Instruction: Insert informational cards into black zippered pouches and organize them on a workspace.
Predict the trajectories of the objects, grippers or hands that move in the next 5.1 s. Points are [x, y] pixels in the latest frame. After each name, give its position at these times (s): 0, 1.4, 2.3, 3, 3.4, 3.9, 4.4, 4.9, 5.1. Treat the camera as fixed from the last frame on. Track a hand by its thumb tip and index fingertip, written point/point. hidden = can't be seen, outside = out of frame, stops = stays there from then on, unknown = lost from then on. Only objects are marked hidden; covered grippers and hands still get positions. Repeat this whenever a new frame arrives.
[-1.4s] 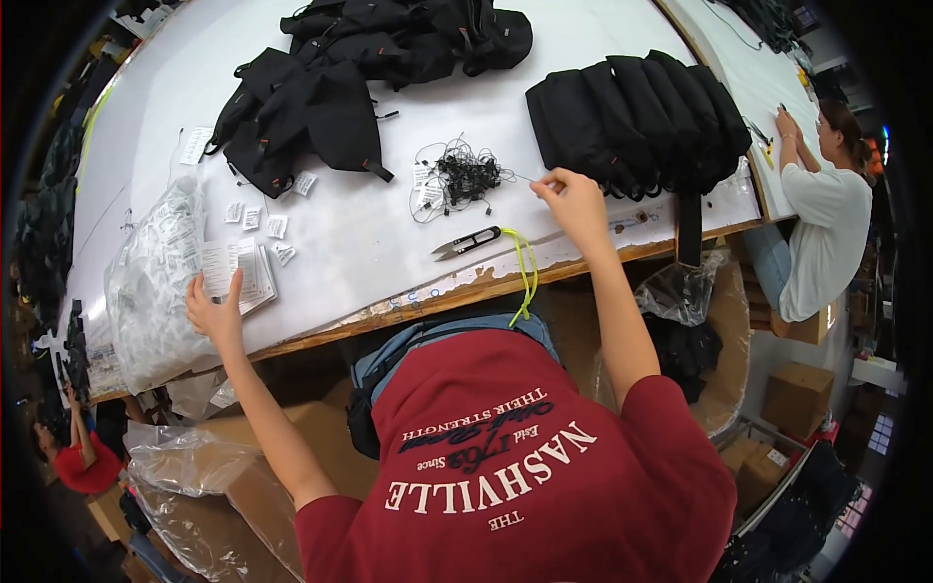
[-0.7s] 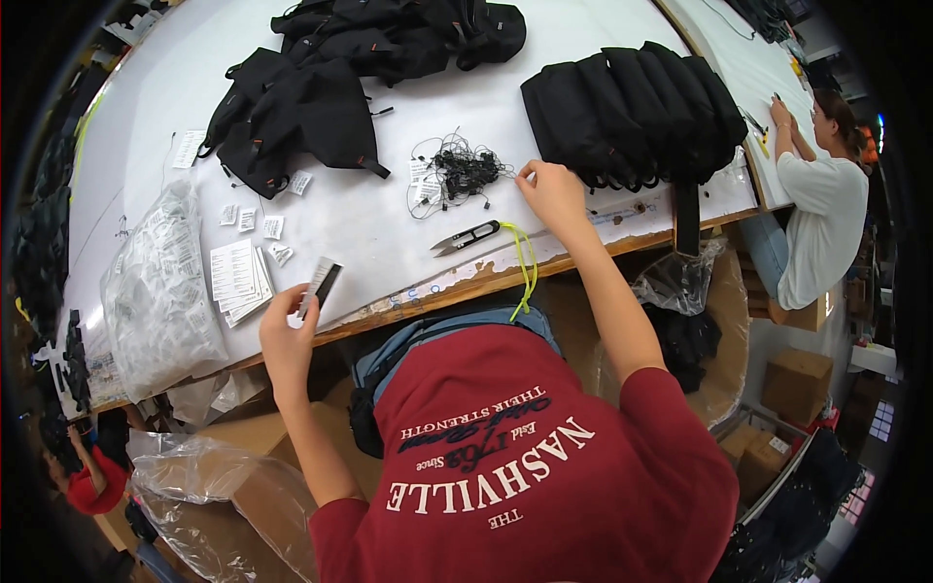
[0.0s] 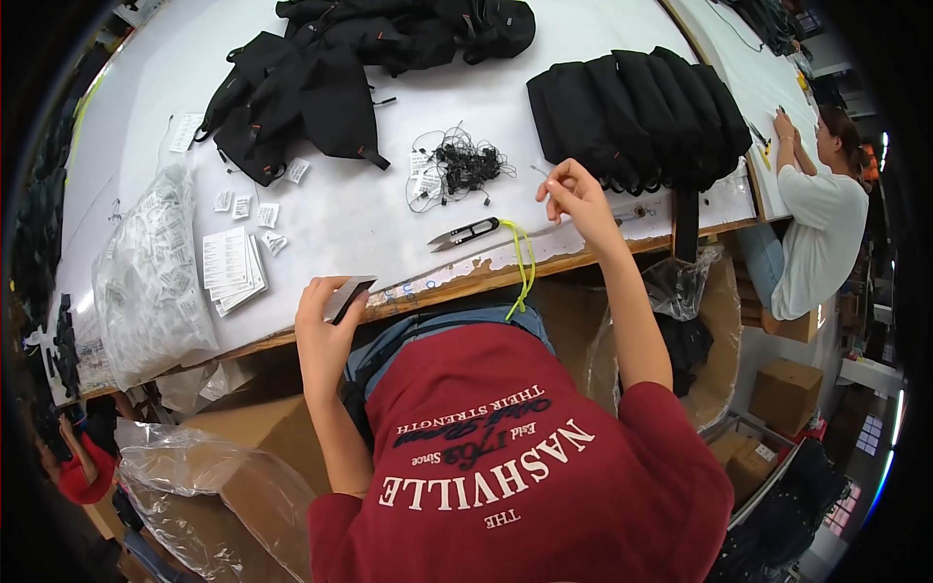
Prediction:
black zippered pouch: [338, 109] [338, 109] [338, 109] [338, 109] [350, 114] [388, 200] [379, 210] stops
folded black and white info card: [348, 297] [437, 339] [443, 242] [446, 242] [436, 245] [425, 257] [413, 268] [400, 301] [397, 313]
thin black tag string: [541, 173] [427, 298] [440, 222] [441, 212] [445, 218] [412, 245] [395, 253] [371, 285] [369, 290]
left hand: [361, 297]/[347, 284] [413, 295]/[413, 293] [437, 212]/[439, 215] [417, 188]/[404, 180] [400, 169]/[391, 168] [398, 262]/[400, 247] [349, 269]/[347, 262] [351, 284]/[325, 245] [348, 286]/[319, 245]
right hand: [541, 184]/[543, 188] [434, 298]/[433, 292] [448, 234]/[452, 237] [446, 217]/[449, 220] [448, 228]/[452, 230] [419, 257]/[419, 253] [436, 237]/[429, 231] [391, 267]/[388, 255] [389, 291]/[387, 281]

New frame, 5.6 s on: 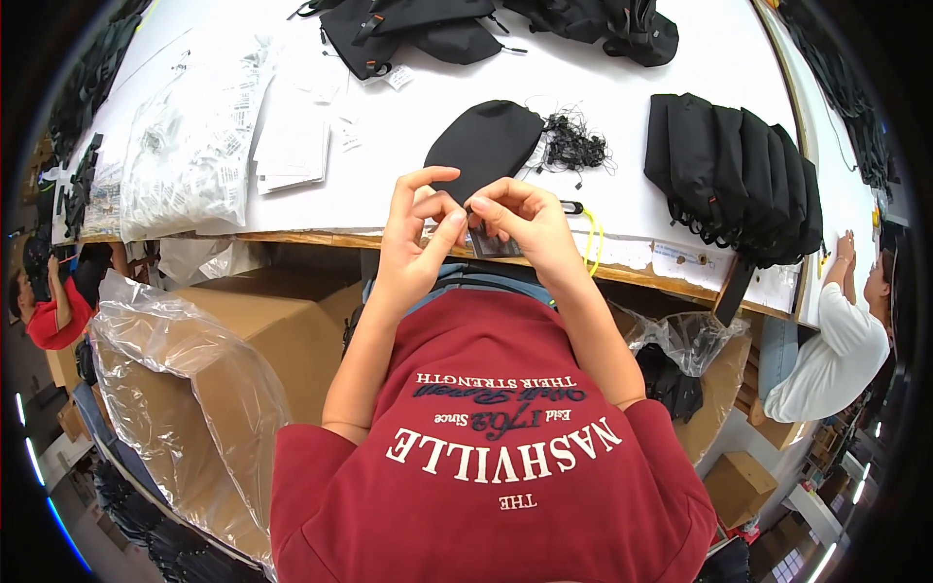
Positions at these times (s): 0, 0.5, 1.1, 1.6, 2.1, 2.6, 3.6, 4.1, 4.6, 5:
black zippered pouch: [484, 144] [489, 144] [492, 146] [494, 148] [507, 193] [516, 237] [482, 293] [476, 284] [478, 229] [460, 205]
folded black and white info card: [491, 242] [494, 243] [496, 260] [508, 262] [524, 295] [529, 286] [541, 267] [542, 266] [528, 265] [515, 265]
small white silica gel packet: hidden hidden hidden hidden hidden [542, 151] [532, 142] [529, 140] [475, 200] hidden
left hand: [460, 216]/[452, 175] [465, 221]/[454, 176] [469, 224]/[459, 197] [467, 236]/[460, 233] [476, 247]/[490, 221] [466, 252]/[477, 237] [443, 338]/[447, 317] [455, 338]/[449, 320] [449, 254]/[450, 237] [422, 231]/[428, 224]
right hand: [477, 203]/[470, 207] [477, 207]/[473, 212] [480, 217]/[482, 227] [497, 203]/[488, 221] [512, 192]/[513, 204] [517, 224]/[535, 221] [516, 183]/[523, 181] [523, 130]/[532, 121] [480, 203]/[490, 181] [517, 288]/[521, 206]

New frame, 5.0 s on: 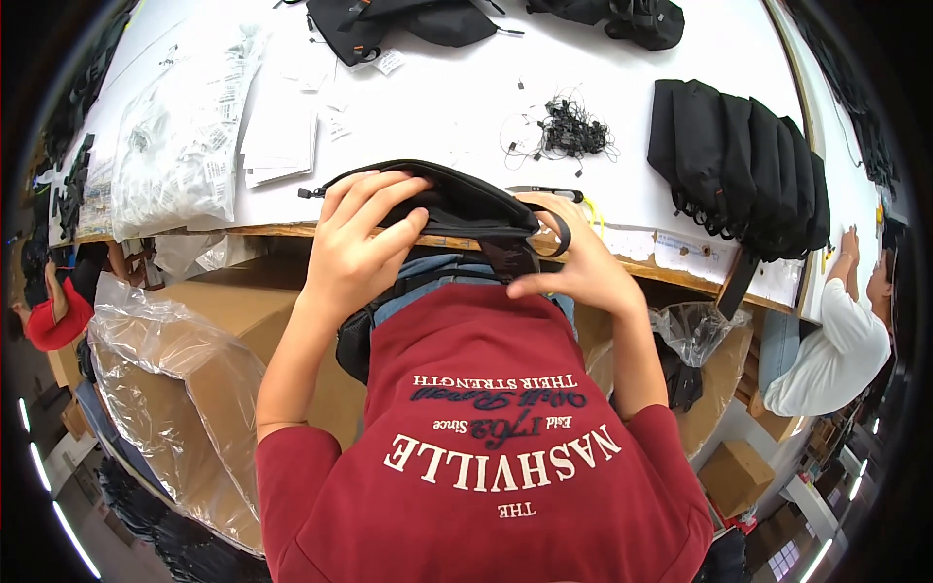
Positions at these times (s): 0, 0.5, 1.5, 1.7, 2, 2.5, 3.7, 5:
black zippered pouch: [445, 201] [456, 220] [411, 199] [427, 248] [438, 243] [458, 250] [444, 238] [412, 163]
folded black and white info card: [509, 258] [531, 269] [552, 255] [595, 253] [598, 135] [538, 120] hidden hidden
left hand: [410, 224]/[415, 218] [419, 236]/[424, 232] [390, 226]/[387, 213] [401, 257]/[396, 248] [418, 269]/[415, 257] [444, 280]/[443, 270] [398, 193]/[380, 149] [368, 54]/[391, 52]
right hand: [511, 281]/[515, 196] [513, 180]/[485, 144] [545, 244]/[540, 217] [611, 225]/[575, 194] [609, 138]/[591, 140] [552, 117]/[542, 143] [500, 278]/[491, 265] [470, 261]/[474, 255]

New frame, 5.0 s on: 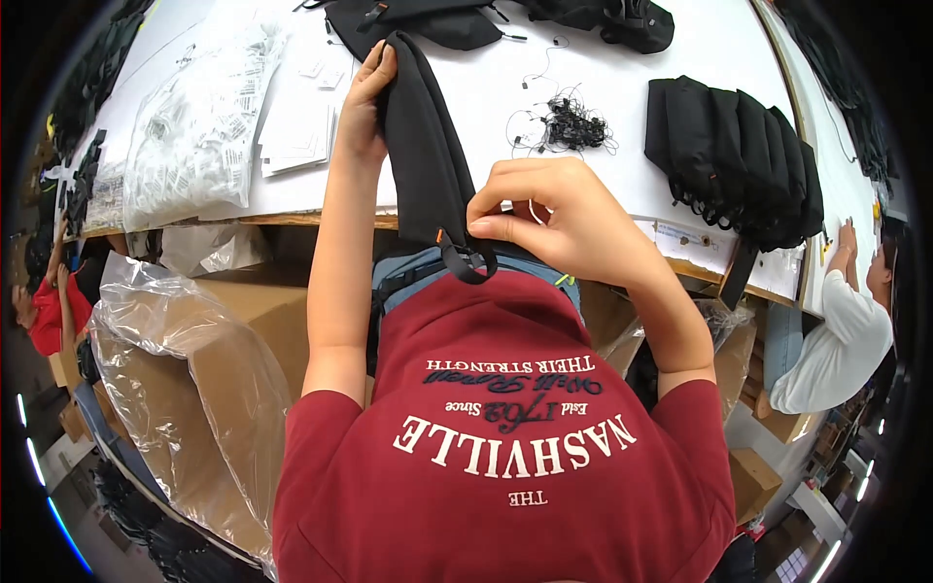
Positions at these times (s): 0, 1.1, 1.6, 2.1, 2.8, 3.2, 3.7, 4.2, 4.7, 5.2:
black zippered pouch: [424, 146] [474, 206] [492, 223] [523, 204] [811, 175] [810, 175] [821, 175] stops
folded black and white info card: [294, 127] [294, 127] [294, 127] [294, 127] [294, 127] [296, 111] [281, 117] [285, 115] [275, 115] [489, 145]
thin black tag string: hidden hidden hidden hidden hidden hidden hidden [618, 188] [602, 156] [615, 168]
left hand: [384, 51]/[405, 51] [415, 200]/[377, 142] [403, 187]/[396, 186] [436, 191]/[434, 168] [278, 161]/[238, 143] [298, 150]/[268, 134] [271, 132]/[262, 132] [277, 130]/[268, 116] [264, 131]/[257, 118] [456, 160]/[449, 122]
right hand: [479, 231]/[483, 226] [522, 216]/[525, 166] [542, 252]/[544, 175] [594, 225]/[589, 194] [809, 208]/[825, 193] [810, 211]/[836, 214] [587, 167]/[597, 166] [652, 220]/[650, 217] [600, 173]/[608, 170] [616, 173]/[613, 173]

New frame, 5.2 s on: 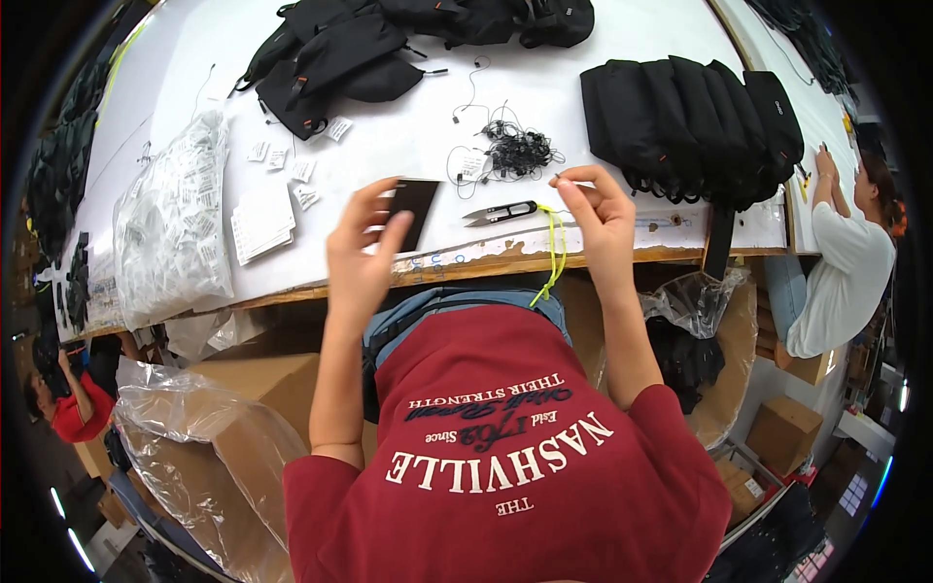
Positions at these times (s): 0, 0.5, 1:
folded black and white info card: [410, 213] [457, 232] [467, 256]
thin black tag string: [555, 181] [482, 204] [478, 209]
left hand: [402, 217]/[386, 182] [462, 232]/[469, 193] [458, 233]/[466, 207]
right hand: [557, 186]/[554, 186] [485, 213]/[494, 218] [482, 217]/[486, 217]

